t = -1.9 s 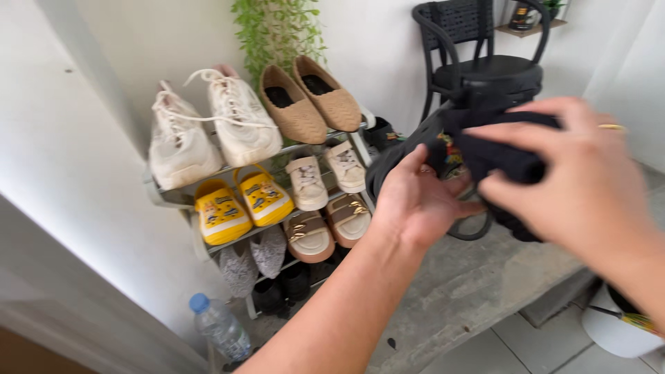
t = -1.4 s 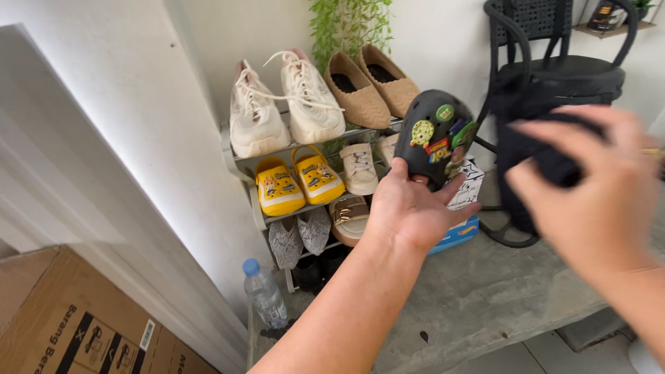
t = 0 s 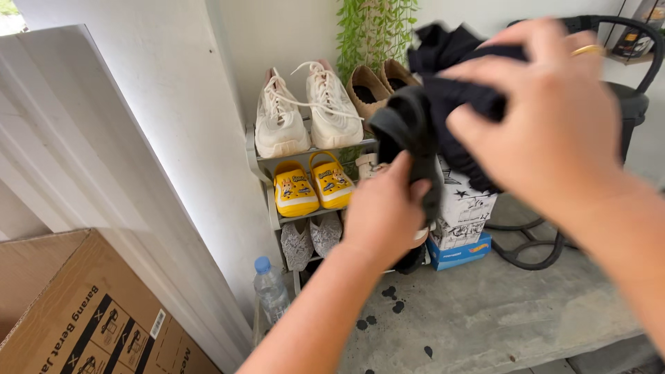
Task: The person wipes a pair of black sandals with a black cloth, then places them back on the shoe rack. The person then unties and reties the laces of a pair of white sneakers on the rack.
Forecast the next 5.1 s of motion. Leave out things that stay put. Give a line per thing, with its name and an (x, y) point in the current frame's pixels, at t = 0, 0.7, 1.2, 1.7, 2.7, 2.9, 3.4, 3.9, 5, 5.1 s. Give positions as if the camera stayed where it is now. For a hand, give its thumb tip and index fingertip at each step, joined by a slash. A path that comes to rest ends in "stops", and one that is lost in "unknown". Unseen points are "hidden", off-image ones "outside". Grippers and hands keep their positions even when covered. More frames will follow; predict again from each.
black clog sandal with charms: (410, 140) (403, 170) (369, 173) (419, 169) (417, 213) (485, 207) (484, 137) (429, 130) (435, 135) (435, 135)
black cloth: (462, 99) (474, 95) (492, 175) (501, 233) (474, 182) (599, 193) (578, 215) (548, 206) stops
left hand: (422, 184)/(408, 160) (374, 143)/(416, 150) (351, 159)/(380, 155) (362, 163)/(377, 177) (437, 195)/(463, 199) (492, 207)/(473, 212) (473, 139)/(464, 126) (424, 140)/(413, 125) (439, 135)/(431, 124) (459, 153)/(460, 144)
right hand: (468, 113)/(461, 80) (486, 72)/(475, 77) (499, 140)/(482, 150) (533, 198)/(523, 199) (474, 219)/(464, 196) (581, 188)/(593, 167) (577, 199)/(582, 189) (542, 193)/(538, 187) stops

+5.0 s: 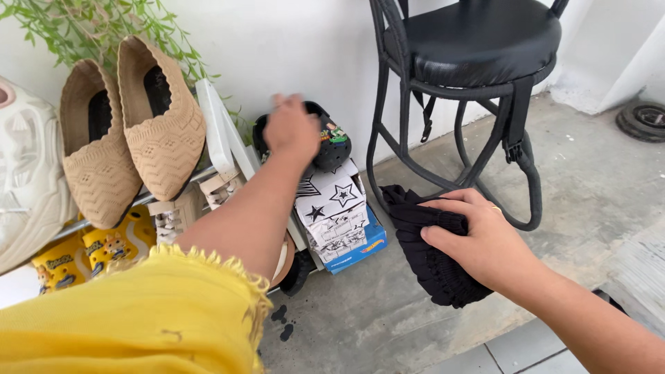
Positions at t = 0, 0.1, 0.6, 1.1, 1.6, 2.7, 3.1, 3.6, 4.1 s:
black cloth: (434, 247) (437, 252) (403, 260) outside outside outside outside outside outside
left hand: (314, 121)/(302, 104) (343, 145)/(345, 128) (344, 235)/(343, 209) outside/(146, 373) outside outside outside outside outside
right hand: (424, 233)/(424, 210) (424, 234)/(425, 213) (390, 241)/(392, 218) (207, 371)/(235, 329) outside outside outside outside outside

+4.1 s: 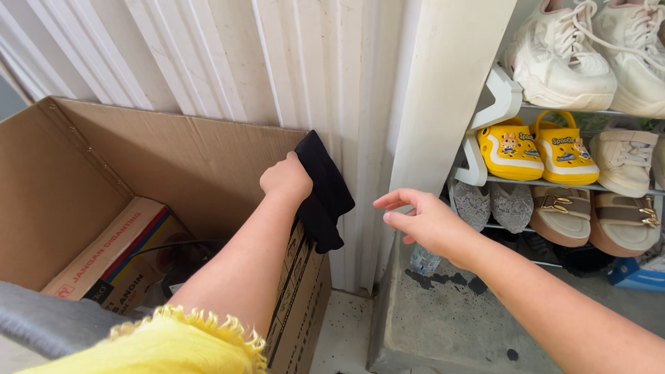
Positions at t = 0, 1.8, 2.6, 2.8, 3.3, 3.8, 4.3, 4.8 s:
black cloth: (324, 192) (340, 174) stops
white shoelace: (574, 33) (574, 33) (572, 53) (557, 54) (577, 39) (562, 60) (551, 59) (549, 62)
left hand: (297, 179)/(291, 164) (527, 120)/(496, 118) (544, 46)/(528, 39) (538, 21)/(535, 26) (484, 10)/(460, 46) (557, 41)/(548, 49) (540, 41)/(523, 55) (536, 38)/(522, 43)

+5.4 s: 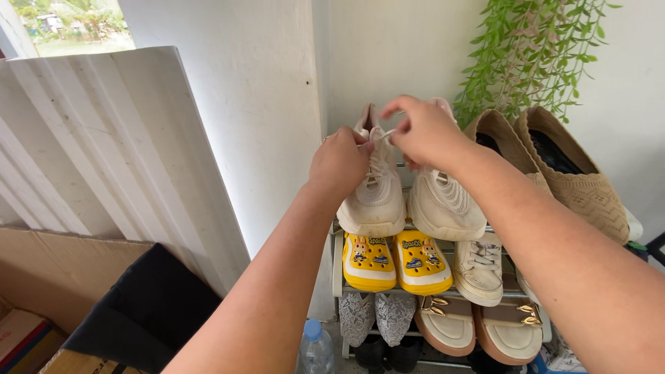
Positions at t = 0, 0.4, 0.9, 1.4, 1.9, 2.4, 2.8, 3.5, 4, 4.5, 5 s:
white shoelace: (376, 148) (366, 152) (361, 152) (358, 150) (363, 149) (382, 126) (395, 119) (451, 134) (442, 157) (382, 154) (373, 162)
left hand: (371, 144)/(360, 142) (336, 135)/(340, 149) (287, 130)/(297, 141) (180, 137)/(194, 142) (346, 144)/(339, 119) (386, 141)/(362, 134) (389, 146)/(364, 133) (383, 148)/(360, 134) (369, 150)/(359, 156) (375, 156)/(364, 153) (373, 141)/(366, 156)
right hand: (391, 137)/(382, 125) (383, 145)/(385, 140) (391, 146)/(388, 140) (393, 137)/(386, 131) (370, 141)/(375, 137) (397, 105)/(397, 120) (413, 93)/(396, 105) (530, 102)/(525, 90) (527, 102)/(563, 76) (392, 156)/(390, 146) (391, 152)/(391, 143)

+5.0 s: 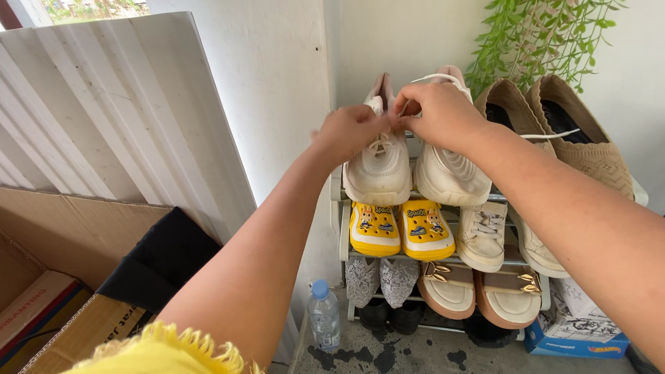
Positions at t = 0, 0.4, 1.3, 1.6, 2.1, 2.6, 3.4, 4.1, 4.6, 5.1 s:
white shoelace: (382, 135) (379, 127) (367, 114) (363, 123) (380, 130) (374, 127) (378, 128) (379, 139) (383, 134) (370, 137)
left hand: (383, 114)/(376, 130) (371, 99)/(367, 123) (288, 79)/(291, 65) (273, 120)/(278, 129) (382, 110)/(378, 102) (354, 104)/(363, 109) (358, 92)/(371, 104) (379, 130)/(385, 117) (378, 123)/(376, 121) (348, 131)/(339, 96)
right hand: (400, 125)/(400, 116) (399, 121)/(403, 112) (404, 115)/(407, 108) (397, 118)/(401, 112) (400, 115)/(401, 109) (395, 118)/(396, 112) (387, 129)/(395, 110) (395, 127)/(414, 121) (396, 122)/(389, 112) (378, 127)/(383, 126)

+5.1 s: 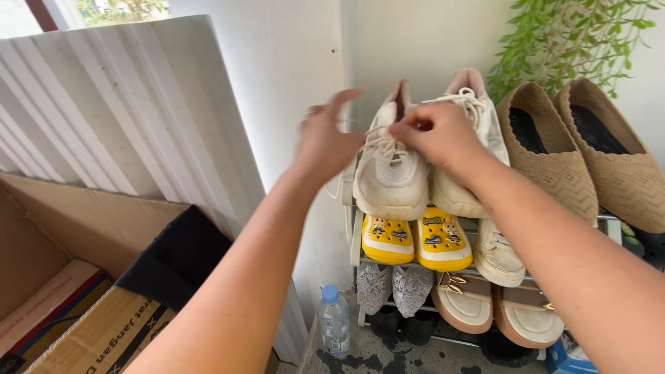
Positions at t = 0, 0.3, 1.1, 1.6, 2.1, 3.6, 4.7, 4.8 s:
white shoelace: (384, 143) (397, 130) (421, 114) (466, 101) (471, 105) (420, 141) (395, 130) (391, 130)
left hand: (362, 136)/(354, 100) (421, 148)/(391, 116) (416, 158)/(389, 119) (416, 153)/(388, 114) (419, 153)/(393, 113) (375, 124)/(368, 132) (359, 115)/(375, 121) (356, 110)/(372, 125)
right hand: (393, 133)/(399, 132) (407, 113)/(409, 111) (455, 74)/(443, 77) (570, 47)/(555, 29) (580, 48)/(559, 38) (433, 98)/(440, 100) (414, 131)/(418, 127) (416, 132)/(421, 127)

